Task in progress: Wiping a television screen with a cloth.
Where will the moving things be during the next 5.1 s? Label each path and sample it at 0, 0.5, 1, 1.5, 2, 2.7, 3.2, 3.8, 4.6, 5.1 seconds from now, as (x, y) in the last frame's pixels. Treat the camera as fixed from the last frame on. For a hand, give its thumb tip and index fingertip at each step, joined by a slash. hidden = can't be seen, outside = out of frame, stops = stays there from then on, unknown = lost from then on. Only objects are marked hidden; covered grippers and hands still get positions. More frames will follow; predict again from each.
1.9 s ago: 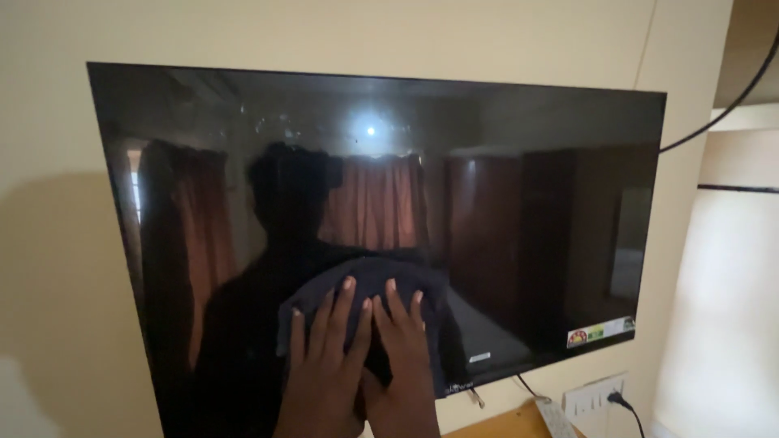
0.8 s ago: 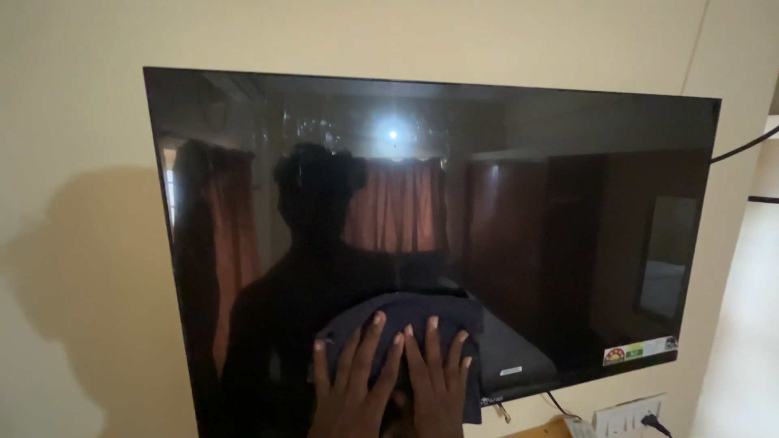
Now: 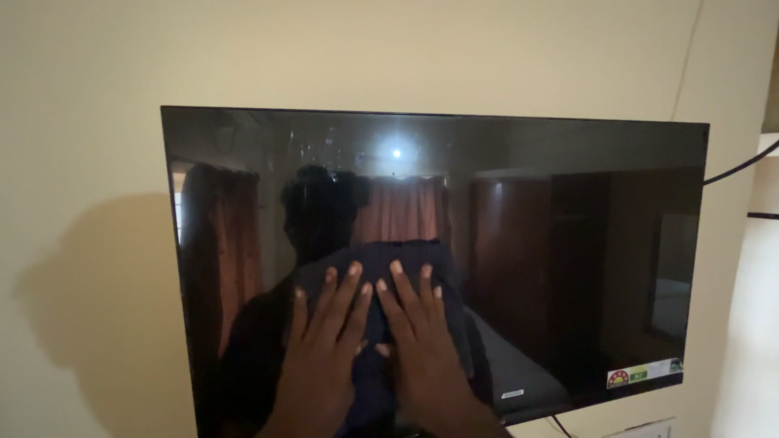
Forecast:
dark navy cloth: (375, 319) (360, 252) (341, 198) (321, 167) (269, 162) (256, 204) (271, 249) (286, 325) (287, 367) (306, 377)
left hand: (362, 343)/(370, 283) (334, 264)/(348, 213) (327, 205)/(317, 153) (305, 172)/(301, 126) (247, 176)/(247, 127) (252, 237)/(227, 184) (266, 289)/(236, 239) (295, 374)/(251, 322) (290, 402)/(254, 380) (306, 416)/(278, 381)
right hand: (380, 345)/(380, 283) (366, 267)/(367, 206) (353, 208)/(356, 150) (328, 176)/(325, 117) (279, 171)/(258, 113) (266, 218)/(238, 167) (277, 273)/(249, 227) (292, 365)/(257, 309) (275, 407)/(259, 364) (313, 423)/(291, 375)

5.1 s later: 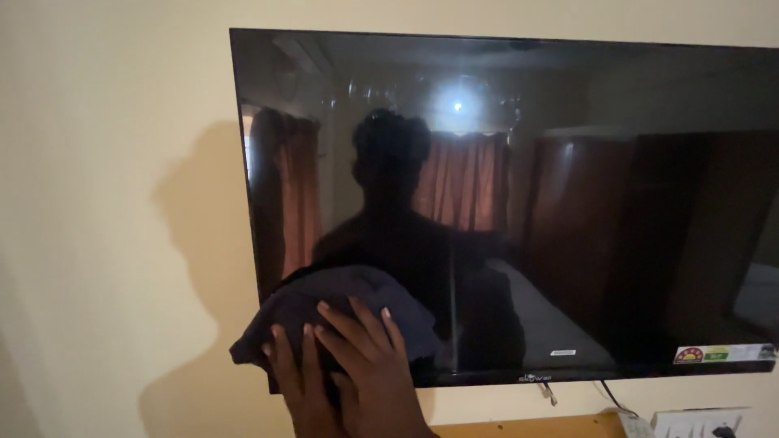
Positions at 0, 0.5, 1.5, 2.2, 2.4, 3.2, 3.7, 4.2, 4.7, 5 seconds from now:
dark navy cloth: (333, 331) (347, 337) (368, 342) (437, 335) (447, 339) (400, 333) (434, 330) (499, 336) (545, 331) (566, 333)
left hand: (333, 368)/(307, 331) (351, 369)/(322, 327) (374, 362)/(355, 323) (443, 355)/(430, 315) (453, 360)/(442, 318) (401, 343)/(392, 306) (440, 351)/(431, 303) (512, 364)/(502, 317) (558, 368)/(550, 314) (584, 378)/(577, 314)
right hand: (337, 378)/(318, 329) (353, 382)/(337, 335) (380, 375)/(377, 331) (449, 366)/(447, 321) (455, 372)/(457, 316) (408, 368)/(413, 314) (448, 369)/(449, 313) (518, 369)/(517, 317) (556, 361)/(568, 316) (573, 361)/(591, 316)

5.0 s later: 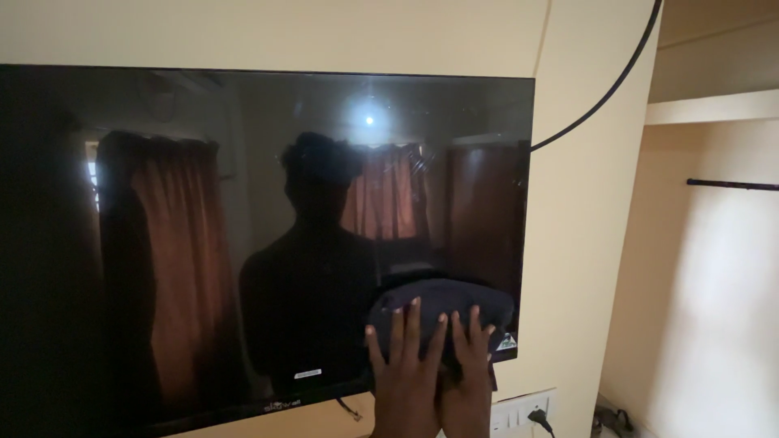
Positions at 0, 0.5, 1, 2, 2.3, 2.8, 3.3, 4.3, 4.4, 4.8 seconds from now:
dark navy cloth: (437, 335) (448, 334) (453, 329) (450, 326) (445, 335) (434, 302) (432, 261) (431, 140) (432, 128) (430, 127)
left hand: (452, 373)/(443, 315) (460, 360)/(452, 318) (456, 348)/(454, 305) (448, 366)/(455, 311) (443, 384)/(449, 328) (433, 341)/(442, 292) (426, 290)/(442, 242) (432, 166)/(443, 114) (435, 154)/(444, 100) (434, 153)/(441, 96)
right hand: (445, 360)/(457, 316) (459, 360)/(467, 313) (456, 350)/(473, 303) (451, 363)/(470, 315) (451, 358)/(470, 316) (445, 327)/(466, 280) (444, 277)/(463, 229) (457, 155)/(459, 99) (457, 144)/(459, 88) (456, 144)/(457, 90)

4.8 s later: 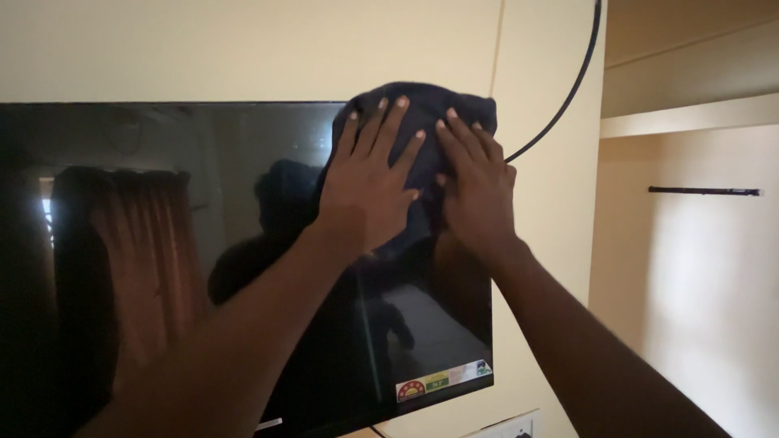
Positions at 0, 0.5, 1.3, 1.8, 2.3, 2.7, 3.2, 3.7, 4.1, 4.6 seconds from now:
dark navy cloth: (411, 165) (413, 209) (396, 263) (351, 302) (246, 362) (71, 432) outside (142, 424) (275, 389) (279, 391)
left hand: (418, 195)/(422, 131) (417, 251)/(419, 177) (401, 307)/(410, 235) (348, 350)/(352, 275) (233, 421)/(236, 335) outside/(66, 408) outside outside/(124, 395) outside/(273, 356) outside/(280, 369)
right hand: (442, 183)/(440, 124) (428, 230)/(438, 167) (419, 285)/(428, 221) (375, 329)/(375, 263) (277, 401)/(266, 330) outside/(90, 412) outside outside/(160, 399) (309, 395)/(310, 357) (310, 368)/(321, 350)

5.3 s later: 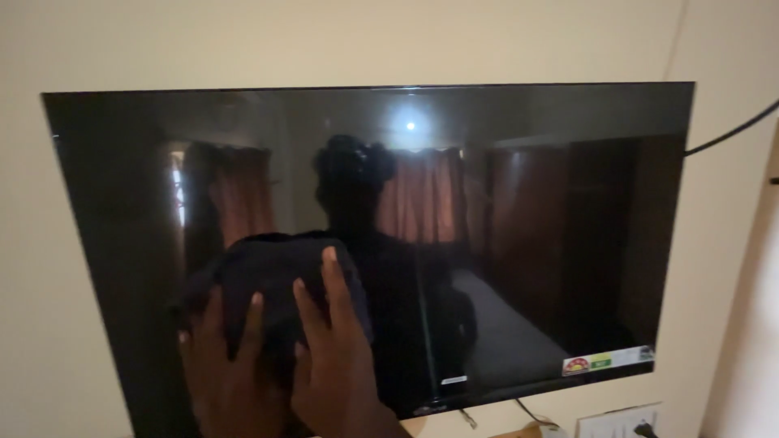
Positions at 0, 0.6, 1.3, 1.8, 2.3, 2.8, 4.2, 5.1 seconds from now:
dark navy cloth: (273, 314) (233, 323) (286, 326) (321, 365) (352, 405) (353, 396) (348, 214) (351, 142)
left hand: (294, 344)/(259, 296) (249, 361)/(215, 306) (278, 365)/(272, 315) (320, 400)/(316, 351) (359, 434)/(346, 394) (362, 417)/(342, 370) (337, 219)/(330, 171) (341, 131)/(332, 85)
right hand: (299, 344)/(298, 286) (259, 373)/(249, 309) (303, 355)/(305, 300) (340, 384)/(340, 333) (363, 433)/(355, 389) (364, 421)/(365, 370) (354, 236)/(352, 180) (355, 150)/(356, 91)

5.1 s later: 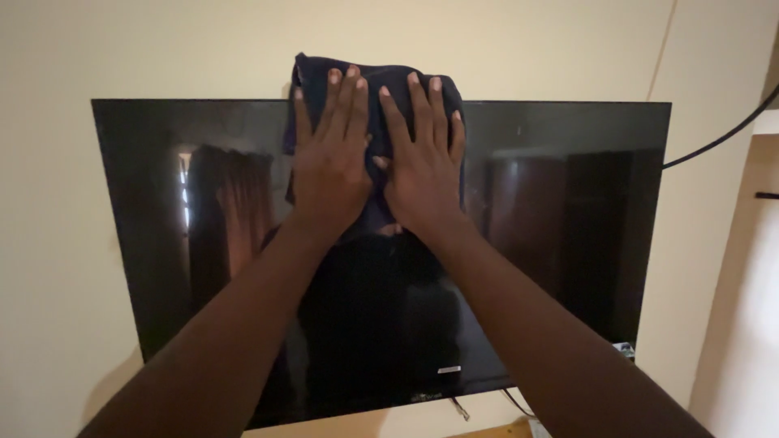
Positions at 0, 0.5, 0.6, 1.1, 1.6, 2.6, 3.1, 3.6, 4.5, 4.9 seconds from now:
dark navy cloth: (375, 146) (378, 165) (379, 176) (396, 223) (406, 297) (400, 395) (404, 412) (410, 336) (415, 164) (413, 148)
left hand: (365, 134)/(359, 83) (379, 172)/(369, 115) (385, 183)/(372, 126) (403, 230)/(388, 174) (401, 311)/(405, 264) outside/(410, 360) outside/(413, 387) (408, 388)/(420, 302) (414, 208)/(425, 130) (415, 191)/(424, 114)
right hand: (378, 156)/(384, 92) (386, 182)/(393, 117) (390, 192)/(396, 129) (406, 237)/(416, 176) (414, 314)/(430, 257) (410, 417)/(427, 361) outside/(424, 386) (418, 363)/(429, 302) (418, 190)/(434, 126) (419, 170)/(435, 107)

